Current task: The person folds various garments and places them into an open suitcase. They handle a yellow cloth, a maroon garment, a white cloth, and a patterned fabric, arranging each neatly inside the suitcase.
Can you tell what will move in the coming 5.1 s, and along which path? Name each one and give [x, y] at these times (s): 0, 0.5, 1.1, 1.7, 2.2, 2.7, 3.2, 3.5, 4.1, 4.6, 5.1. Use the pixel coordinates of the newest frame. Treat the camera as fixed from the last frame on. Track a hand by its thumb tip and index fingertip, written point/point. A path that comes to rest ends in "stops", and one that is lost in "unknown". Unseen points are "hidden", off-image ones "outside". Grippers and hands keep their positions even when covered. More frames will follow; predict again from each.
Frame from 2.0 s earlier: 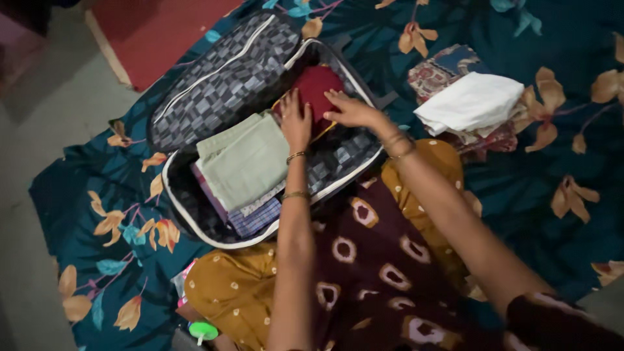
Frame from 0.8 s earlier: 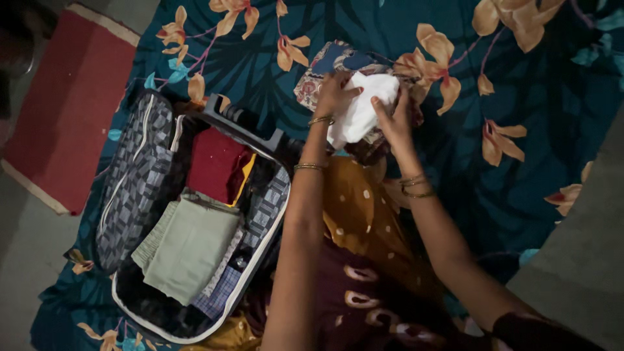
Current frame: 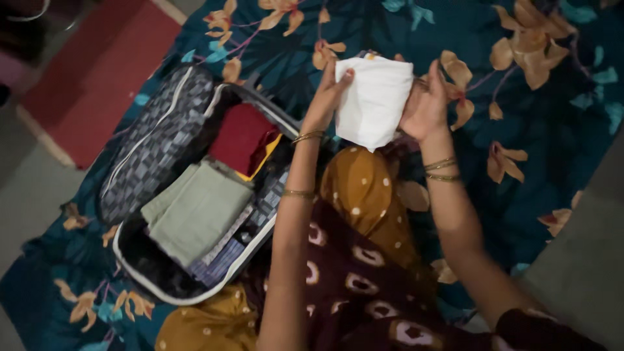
white cloth with yellow border: [373, 100] [237, 165] [219, 231] [223, 237] [199, 198] [204, 189] [185, 211] [193, 215] [212, 233] [228, 220] [247, 224]
left hand: [350, 73]/[339, 58] [193, 158]/[201, 140] [190, 231]/[189, 213] [192, 224]/[189, 215] [142, 255]/[134, 254] [158, 253]/[163, 245] [172, 211]/[173, 196] [153, 203]/[185, 186] [138, 274]/[177, 228] [182, 267]/[207, 228] [219, 240]/[229, 216]
right hand: [432, 64]/[394, 61] [256, 121]/[241, 129] [211, 192]/[203, 191] [210, 199]/[208, 194] [228, 108]/[227, 104] [232, 102]/[231, 98] [170, 189]/[172, 170] [166, 211]/[152, 173] [183, 217]/[191, 207] [204, 198]/[200, 178] [241, 191]/[243, 181]

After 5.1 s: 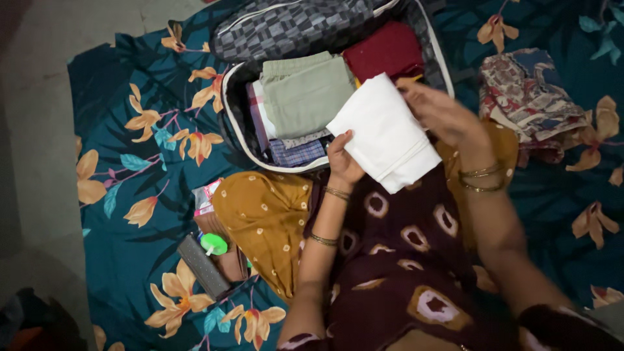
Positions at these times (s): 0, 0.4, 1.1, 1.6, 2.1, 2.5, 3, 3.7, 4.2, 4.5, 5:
white cloth with yellow border: [384, 134] [392, 127] [387, 21] [392, 31] [388, 21] [393, 32] stops
left hand: [351, 133]/[367, 118] [378, 102]/[384, 103] [371, 32]/[352, 27] [372, 54]/[350, 34] [389, 32]/[388, 8] [390, 43]/[373, 24] [379, 51]/[372, 31] [377, 55]/[368, 36] [375, 63]/[370, 44] [375, 70]/[371, 44] [459, 37]/[462, 10]
right hand: [410, 98]/[402, 93] [399, 108]/[388, 117] [398, 33]/[387, 27] [433, 29]/[444, 16] [380, 45]/[383, 16] [379, 50]/[379, 23] [379, 48]/[380, 26] [378, 74]/[378, 37] [379, 73]/[379, 37] [381, 70]/[387, 39] [544, 42]/[546, 36]

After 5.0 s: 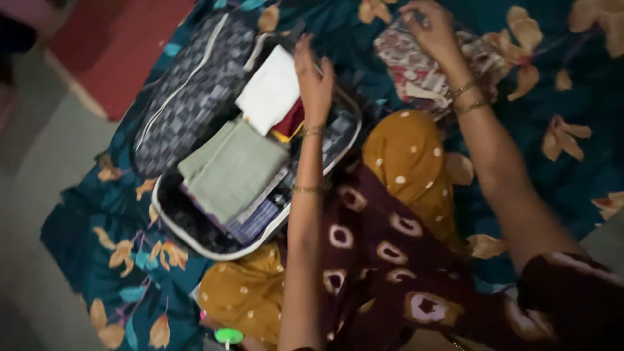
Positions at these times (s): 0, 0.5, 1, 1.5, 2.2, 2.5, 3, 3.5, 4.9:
red and blue patterned fabric: [434, 60] [429, 50] [431, 54] [434, 53] [468, 32] [515, 6] [366, 127] [327, 221] [329, 190]
left hand: [324, 63]/[310, 40] [391, 39]/[378, 27] [391, 41]/[386, 43] [396, 40]/[395, 33] [391, 11]/[404, 3] [388, 40]/[405, 23] [346, 159]/[366, 146] [315, 221]/[335, 209] [212, 282]/[231, 260]
right hand: [404, 21]/[403, 13] [461, 47]/[471, 36] [471, 59]/[476, 46] [480, 78]/[482, 63] [498, 21]/[506, 9] outside [349, 251]/[318, 208] [338, 201]/[320, 144] [436, 56]/[435, 56]

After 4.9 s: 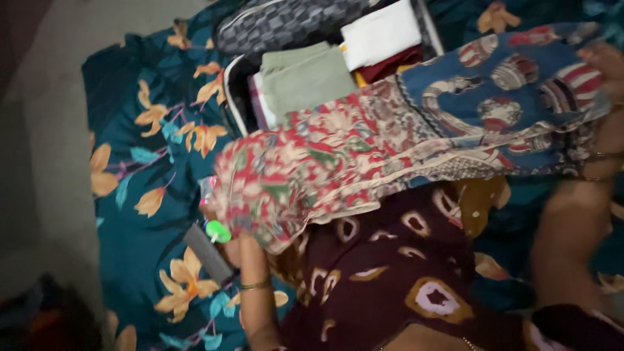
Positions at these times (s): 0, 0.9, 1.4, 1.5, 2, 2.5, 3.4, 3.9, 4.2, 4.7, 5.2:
red and blue patterned fabric: [400, 137] [359, 149] [349, 169] [349, 164] [337, 164] [349, 162] [360, 165] [362, 159] [360, 154] [360, 154] [358, 162]
left hand: [246, 166]/[270, 158] [161, 203]/[152, 189] [118, 222]/[107, 209] [122, 221]/[113, 209] [151, 204]/[150, 195] [163, 198]/[161, 188] [201, 158]/[191, 147] [308, 126]/[305, 115] [296, 140]/[294, 126] [238, 164]/[230, 157] [185, 180]/[185, 174]

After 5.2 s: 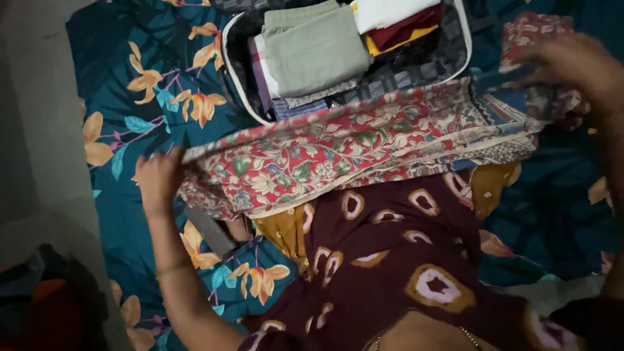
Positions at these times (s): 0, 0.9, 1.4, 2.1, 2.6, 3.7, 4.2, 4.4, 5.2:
red and blue patterned fabric: [366, 144] [378, 158] [371, 171] [375, 161] [360, 170] [344, 163] [336, 166] [352, 162] [517, 136]
left hand: [180, 159]/[180, 153] [179, 189]/[165, 179] [202, 212]/[190, 198] [253, 179]/[236, 165] [229, 183]/[207, 170] [191, 197]/[198, 182] [173, 181]/[174, 168] [281, 153]/[276, 143] [451, 184]/[446, 180]
right hand: [528, 83]/[529, 64] [592, 98]/[606, 78] [579, 156]/[589, 120] [484, 137]/[502, 109] [516, 138]/[542, 118] [491, 124]/[515, 105] [485, 123]/[524, 100] [488, 154]/[493, 98] outside

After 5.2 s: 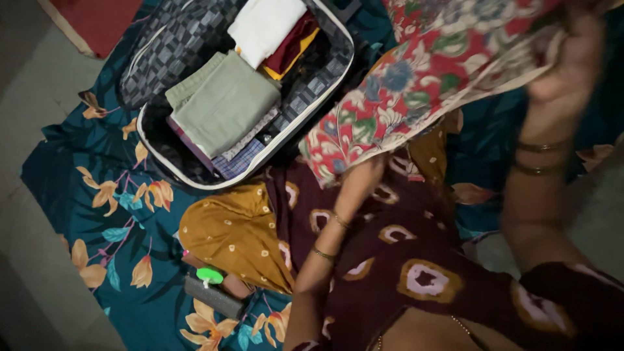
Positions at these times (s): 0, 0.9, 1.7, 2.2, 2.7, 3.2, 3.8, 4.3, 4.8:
red and blue patterned fabric: [424, 83] [388, 116] [372, 125] [369, 136] [358, 134] [347, 139] [351, 70] [256, 51] [248, 62]
left hand: [385, 157]/[382, 153] [298, 190]/[286, 178] [299, 190]/[280, 173] [300, 194]/[292, 181] [293, 206]/[289, 189] [293, 229]/[290, 219] [232, 190]/[172, 184] [251, 97]/[190, 57] [231, 174]/[219, 136]
right hand: [576, 22]/[559, 13] [474, 70]/[460, 60] [388, 111]/[387, 82] [376, 126]/[392, 75] [298, 201]/[266, 167] [300, 197]/[258, 178] [298, 86]/[264, 39] unknown

